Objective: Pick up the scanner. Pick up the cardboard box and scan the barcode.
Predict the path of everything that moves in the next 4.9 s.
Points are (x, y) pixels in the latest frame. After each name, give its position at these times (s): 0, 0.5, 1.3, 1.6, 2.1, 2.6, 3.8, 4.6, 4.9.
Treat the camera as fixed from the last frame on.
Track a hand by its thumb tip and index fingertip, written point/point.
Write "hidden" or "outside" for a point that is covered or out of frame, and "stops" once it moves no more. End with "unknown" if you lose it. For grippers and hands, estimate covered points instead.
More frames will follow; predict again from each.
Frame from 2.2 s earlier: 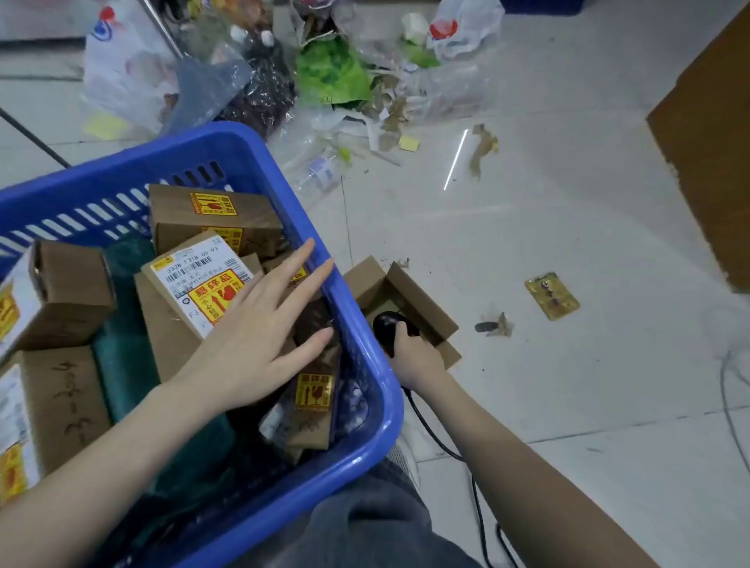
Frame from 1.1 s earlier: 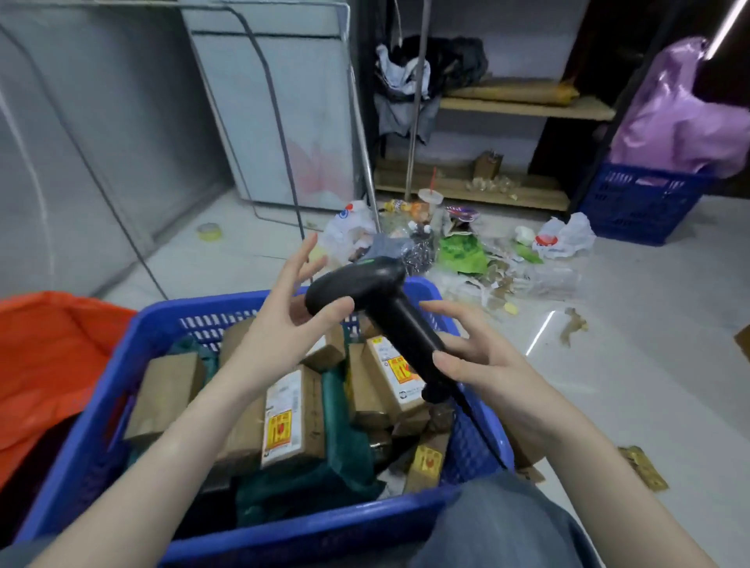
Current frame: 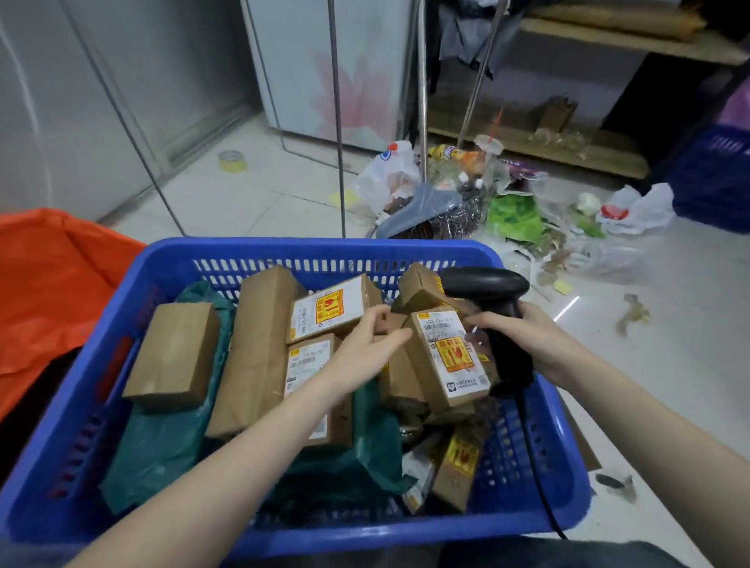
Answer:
black handheld barcode scanner: (498, 310) (484, 333) (443, 267) (439, 268) (429, 264) (431, 284) (439, 293) (442, 274) (452, 280)
small cardboard box with fragile sticker: (448, 355) (441, 349) (336, 267) (316, 271) (268, 257) (282, 273) (277, 278) (294, 278) (344, 293)
left hand: (413, 324)/(397, 303) (446, 340)/(415, 309) (295, 253)/(330, 263) (276, 265)/(333, 272) (239, 256)/(294, 254) (275, 269)/(315, 275) (283, 265)/(309, 270) (269, 255)/(314, 256) (314, 260)/(326, 259)
right hand: (466, 322)/(466, 318) (454, 334)/(452, 329) (396, 259)/(401, 256) (406, 260)/(394, 269) (408, 265)/(383, 259) (396, 268)/(391, 290) (392, 284)/(403, 298) (389, 274)/(392, 271) (408, 268)/(411, 265)

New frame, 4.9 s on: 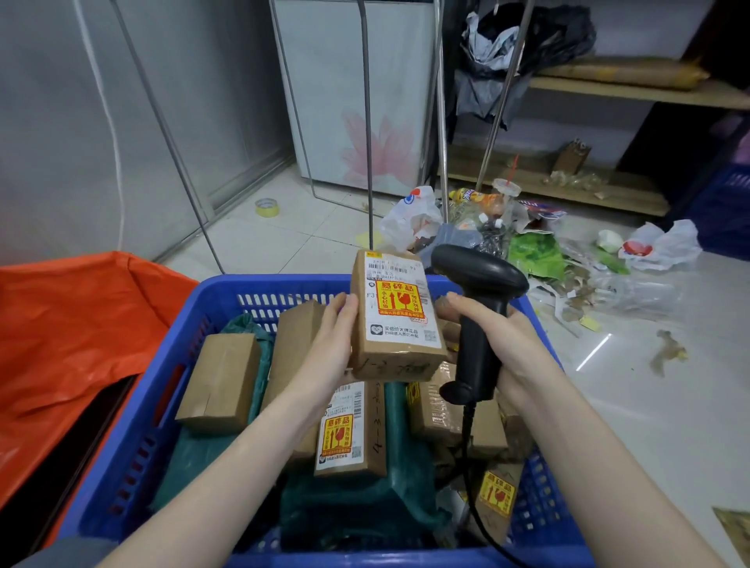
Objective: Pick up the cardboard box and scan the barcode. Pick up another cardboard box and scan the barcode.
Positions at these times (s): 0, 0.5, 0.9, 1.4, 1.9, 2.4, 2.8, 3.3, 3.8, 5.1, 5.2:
black handheld barcode scanner: (483, 308) (527, 349) (507, 369) (487, 355) (446, 326) (456, 312) (452, 292) (473, 293) (433, 295) (453, 297) (452, 297)
small cardboard box with fragile sticker: (395, 314) (472, 357) (480, 366) (463, 386) stops
small cardboard box marked 4-4043: (391, 338) (391, 338) (391, 338) (391, 338) (375, 329) (375, 304) (356, 298) (373, 270) (336, 265) (333, 278) (332, 278)
left hand: (359, 291)/(366, 291) (456, 373)/(446, 346) (475, 384)/(449, 352) (404, 350)/(384, 321) (389, 360)/(365, 301) (399, 334)/(376, 276) (390, 331)/(379, 247) (383, 299)/(310, 220) (355, 280)/(337, 273) (345, 283)/(309, 243) (343, 285)/(309, 243)
right hand: (443, 297)/(444, 295) (496, 339)/(492, 342) (478, 363)/(475, 365) (457, 342)/(460, 342) (425, 314)/(421, 316) (431, 303)/(428, 304) (413, 280)/(422, 272) (435, 271)/(448, 265) (389, 288)/(397, 276) (428, 268)/(428, 296) (426, 268)/(427, 297)

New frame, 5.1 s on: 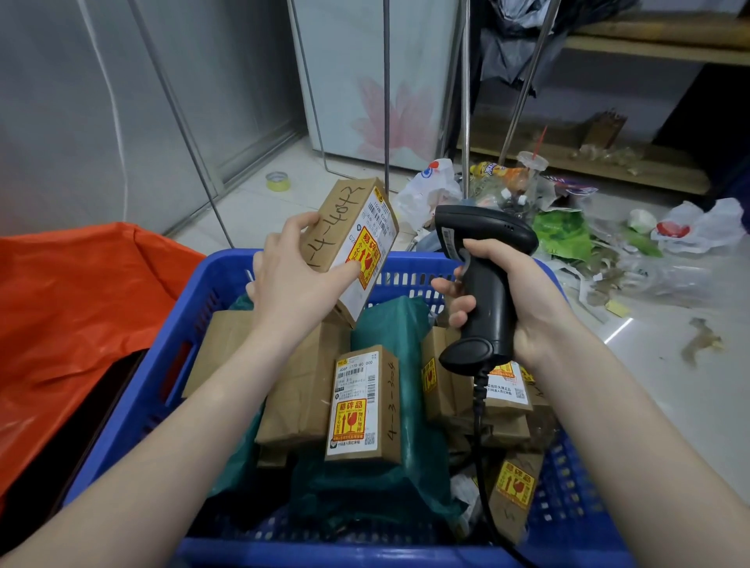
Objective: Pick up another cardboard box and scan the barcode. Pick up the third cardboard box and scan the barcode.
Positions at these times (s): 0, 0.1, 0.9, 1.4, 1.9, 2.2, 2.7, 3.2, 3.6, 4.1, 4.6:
black handheld barcode scanner: (486, 275) (485, 276) (484, 275) (484, 276) (482, 271) (475, 276) (498, 256) (501, 259) (489, 275) (485, 278) (467, 303)
small cardboard box marked 4-4043: (352, 247) (351, 248) (352, 250) (349, 250) (354, 251) (365, 252) (402, 260) (411, 256) (399, 303) (396, 323) (382, 330)
left hand: (362, 258)/(322, 212) (360, 259)/(322, 212) (360, 260)/(321, 215) (361, 260)/(319, 215) (368, 253)/(324, 220) (369, 260)/(320, 256) (414, 294)/(396, 282) (371, 258)/(367, 270) (370, 285)/(356, 300) (363, 313)/(349, 324) (367, 347)/(354, 353)
right hand: (458, 241)/(457, 273) (455, 241)/(456, 274) (452, 242)/(452, 277) (451, 243)/(454, 277) (449, 243)/(425, 260) (442, 253)/(423, 266) (452, 253)/(454, 245) (453, 268)/(473, 245) (450, 279)/(456, 269) (447, 285)/(454, 273) (429, 317)/(426, 302)

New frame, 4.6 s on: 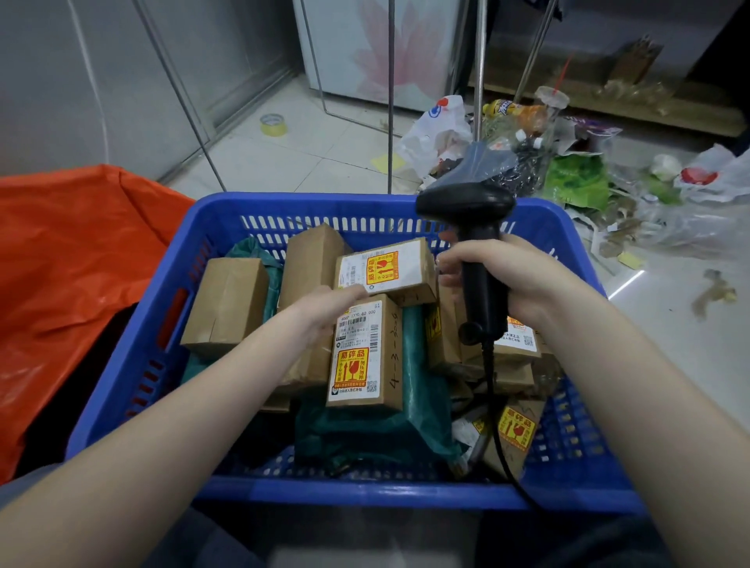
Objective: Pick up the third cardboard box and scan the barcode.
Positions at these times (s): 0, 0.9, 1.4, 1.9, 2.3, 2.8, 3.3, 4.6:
black handheld barcode scanner: (478, 244) (466, 259) (488, 233) (501, 232) (507, 221) (510, 217) (493, 224) (496, 226)
small cardboard box marked 4-4043: (386, 272) (367, 261) stops
small cardboard box marked 4-3-3004: (364, 354) (374, 349) (397, 259) (416, 247) (421, 233) (391, 211) (371, 201) (368, 205)
left hand: (370, 293)/(357, 301) (408, 349)/(365, 299) (428, 247)/(362, 202) (420, 219)/(386, 190) (417, 227)/(392, 223) (402, 218)/(353, 175) (397, 212)/(333, 161) (393, 217)/(328, 168)
right hand: (436, 258)/(433, 243) (426, 272)/(425, 259) (438, 224)/(450, 220) (442, 228)/(457, 218) (451, 219)/(464, 208) (468, 202)/(466, 207) (452, 210)/(466, 228) (451, 217)/(468, 233)

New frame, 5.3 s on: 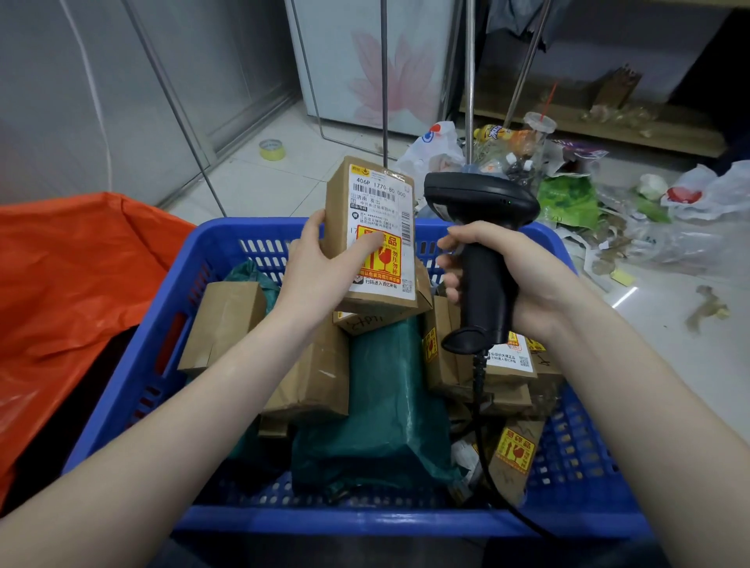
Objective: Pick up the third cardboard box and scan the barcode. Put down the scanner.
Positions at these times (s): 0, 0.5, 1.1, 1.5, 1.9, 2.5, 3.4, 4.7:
black handheld barcode scanner: (484, 246) (482, 263) (441, 311) (442, 309) (459, 280) (460, 264) outside (604, 431)
small cardboard box marked 4-3-3004: (373, 234) (398, 293) (385, 364) (371, 368) (364, 371) stops
left hand: (385, 233)/(335, 209) (395, 292)/(378, 285) (380, 328)/(372, 324) (385, 320)/(362, 305) (413, 232)/(381, 189) (425, 217)/(426, 205) (614, 362)/(619, 305) (575, 386)/(600, 343)
right hand: (443, 234)/(441, 250) (439, 248)/(440, 261) (398, 307)/(397, 316) (400, 301)/(399, 305) (415, 265)/(407, 274) (428, 255)/(404, 251) outside (608, 459)/(595, 438)

